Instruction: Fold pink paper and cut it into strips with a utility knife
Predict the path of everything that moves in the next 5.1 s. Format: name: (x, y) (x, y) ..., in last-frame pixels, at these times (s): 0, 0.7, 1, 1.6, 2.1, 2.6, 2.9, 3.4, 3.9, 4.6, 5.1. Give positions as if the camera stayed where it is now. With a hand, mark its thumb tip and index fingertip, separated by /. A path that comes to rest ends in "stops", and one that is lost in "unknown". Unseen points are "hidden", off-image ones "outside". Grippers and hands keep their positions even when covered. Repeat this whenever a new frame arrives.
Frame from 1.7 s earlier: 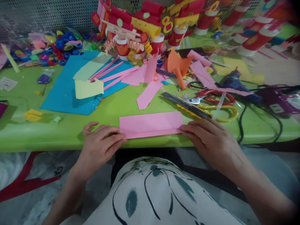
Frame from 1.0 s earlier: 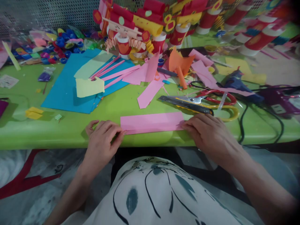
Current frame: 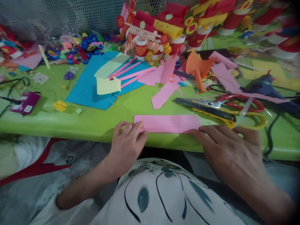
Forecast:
pink paper sheet: (166, 124) (166, 122) (166, 122) (166, 124) (166, 123) (165, 121) (165, 122) (166, 123) (165, 123) (180, 121) (191, 109)
left hand: (140, 133)/(146, 133) (178, 154)/(186, 124) (163, 148)/(166, 125) (139, 144)/(130, 122) (160, 147)/(161, 129) (157, 145)/(155, 131) (159, 145)/(157, 130) (160, 144)/(158, 130) (155, 136)/(158, 126) (147, 120)/(152, 121) (163, 115)/(174, 113)
right hand: (206, 138)/(190, 134) (205, 146)/(188, 136) (206, 146)/(189, 137) (203, 148)/(188, 137) (207, 147)/(196, 134) (160, 146)/(159, 129) (174, 145)/(177, 126) (196, 146)/(199, 126) (203, 132)/(204, 119) (205, 132)/(233, 98) (207, 120)/(195, 119)

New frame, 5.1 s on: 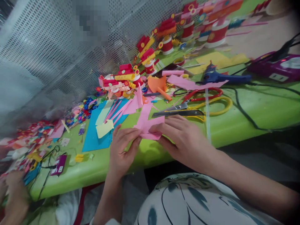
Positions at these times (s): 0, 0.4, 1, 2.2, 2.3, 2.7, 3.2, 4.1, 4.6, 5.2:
pink paper sheet: (149, 127) (145, 125) (145, 126) (153, 132) (153, 135) (151, 141) stops
left hand: (138, 138)/(142, 134) (136, 138)/(139, 136) (137, 139)/(141, 138) (152, 138)/(153, 135) (152, 143)/(153, 142) (156, 156)/(154, 148) (137, 156)/(139, 151) (133, 149)/(135, 148) (129, 147)/(126, 147) (137, 153)/(143, 151)
right hand: (157, 132)/(152, 133) (152, 130)/(148, 130) (154, 131)/(148, 132) (173, 133)/(165, 115) (173, 134)/(165, 116) (173, 141)/(168, 137) (181, 148)/(165, 145) (171, 138)/(172, 134) (179, 138)/(177, 136) (172, 135)/(176, 135)

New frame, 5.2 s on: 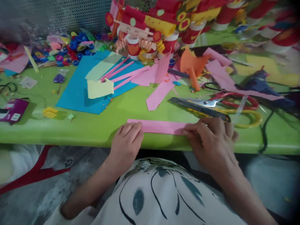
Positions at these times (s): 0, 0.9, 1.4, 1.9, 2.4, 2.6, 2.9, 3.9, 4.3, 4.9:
pink paper sheet: (158, 127) (158, 127) (158, 126) (153, 122) (150, 119) (150, 120) (147, 119) (149, 119) (151, 125) (151, 127)
yellow and black utility knife: (200, 110) (200, 110) (200, 110) (200, 110) (200, 110) (200, 110) (197, 108) (216, 142) (199, 148) (196, 147)
left hand: (137, 133)/(144, 133) (163, 152)/(161, 131) (153, 146)/(145, 124) (146, 143)/(127, 114) (161, 144)/(163, 122) (163, 142)/(165, 121) (163, 142)/(163, 120) (151, 123)/(164, 122) (146, 129)/(163, 130) (146, 129)/(160, 133)
right hand: (186, 129)/(185, 129) (164, 146)/(161, 128) (186, 149)/(186, 128) (176, 136)/(179, 121) (192, 139)/(189, 127) (225, 131)/(216, 121) (212, 115)/(209, 105) (216, 154)/(214, 137) (203, 158)/(203, 145) (202, 156)/(196, 141)

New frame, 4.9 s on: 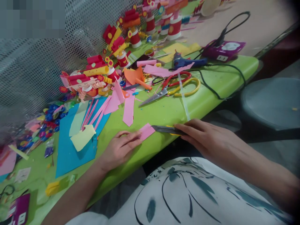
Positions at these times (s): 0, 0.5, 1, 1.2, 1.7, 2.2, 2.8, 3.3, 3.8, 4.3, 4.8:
pink paper sheet: (136, 140) (136, 143) (137, 144) (137, 145) (137, 146) (137, 146) (137, 147) (137, 146) (138, 144) stops
yellow and black utility knife: (176, 131) (176, 134) (178, 136) (179, 139) (178, 137) (177, 140) (177, 141) (175, 141) (177, 137) (173, 138) (170, 138)
left hand: (135, 144)/(145, 140) (146, 169)/(149, 134) (146, 173)/(150, 136) (146, 173)/(151, 138) (146, 172)/(151, 138) (146, 172)/(151, 138) (146, 172)/(151, 137) (148, 172)/(151, 136) (142, 153)/(147, 133) (140, 149)/(149, 135) (139, 147)/(150, 135)
right hand: (183, 136)/(174, 126) (191, 141)/(174, 128) (194, 144)/(178, 131) (195, 146)/(177, 133) (201, 139)/(177, 131) (191, 143)/(174, 133) (190, 143)/(174, 133) (188, 145)/(174, 135) (192, 142)/(176, 130) (184, 143)/(169, 133) (186, 141)/(166, 133)

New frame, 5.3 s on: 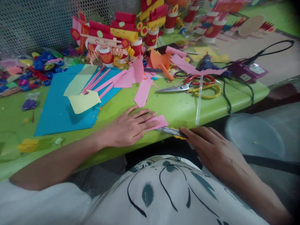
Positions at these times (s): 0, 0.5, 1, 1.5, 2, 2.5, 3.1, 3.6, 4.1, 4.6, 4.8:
pink paper sheet: (145, 126) (145, 126) (144, 126) (144, 126) (151, 119) (146, 119) (146, 119) (148, 120) (149, 120) stops
yellow and black utility knife: (179, 133) (177, 134) (170, 135) (165, 136) (176, 127) (172, 125) (167, 128) (161, 132) (158, 135) stops
left hand: (146, 131)/(160, 123) (147, 130)/(159, 122) (143, 131)/(161, 121) (143, 131)/(160, 121) (161, 123)/(167, 99) (133, 127)/(146, 122) (136, 128)/(147, 120) (137, 129)/(149, 121) (137, 130)/(150, 121) (134, 127)/(147, 122) (127, 133)/(141, 126)
right hand: (190, 141)/(177, 128) (185, 142)/(176, 130) (177, 141)/(169, 131) (172, 141)/(164, 131) (189, 134)/(175, 122) (190, 135)/(174, 121) (182, 136)/(168, 124) (176, 138)/(163, 127) (171, 141)/(157, 130) (172, 139)/(158, 130) (171, 138)/(158, 129)

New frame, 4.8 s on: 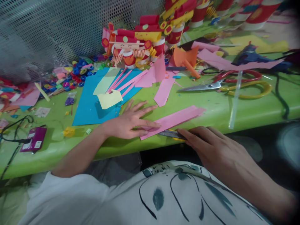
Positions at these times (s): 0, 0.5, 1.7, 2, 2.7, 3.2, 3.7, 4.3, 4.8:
pink paper sheet: (171, 122) (170, 122) (171, 121) (173, 121) (171, 120) (171, 119) (171, 120) (165, 121) (166, 116)
yellow and black utility knife: (179, 136) (179, 135) (171, 138) (171, 139) (171, 141) (169, 140) (185, 141) (281, 85) (257, 70)
thin pink paper strip: hidden hidden hidden hidden hidden hidden hidden (167, 115) (165, 107)
left hand: (146, 131)/(160, 126) (142, 134)/(160, 128) (145, 136)/(160, 128) (144, 136)/(160, 128) (145, 139)/(160, 128) (145, 138)/(160, 128) (144, 138)/(160, 127) (155, 127)/(158, 122) (148, 114)/(148, 113)
right hand: (195, 141)/(180, 130) (194, 143)/(179, 131) (185, 145)/(169, 135) (184, 145)/(170, 135) (181, 147)/(169, 136) (179, 146)/(168, 135) (198, 147)/(180, 134) (295, 97)/(294, 86) (263, 79)/(267, 69)

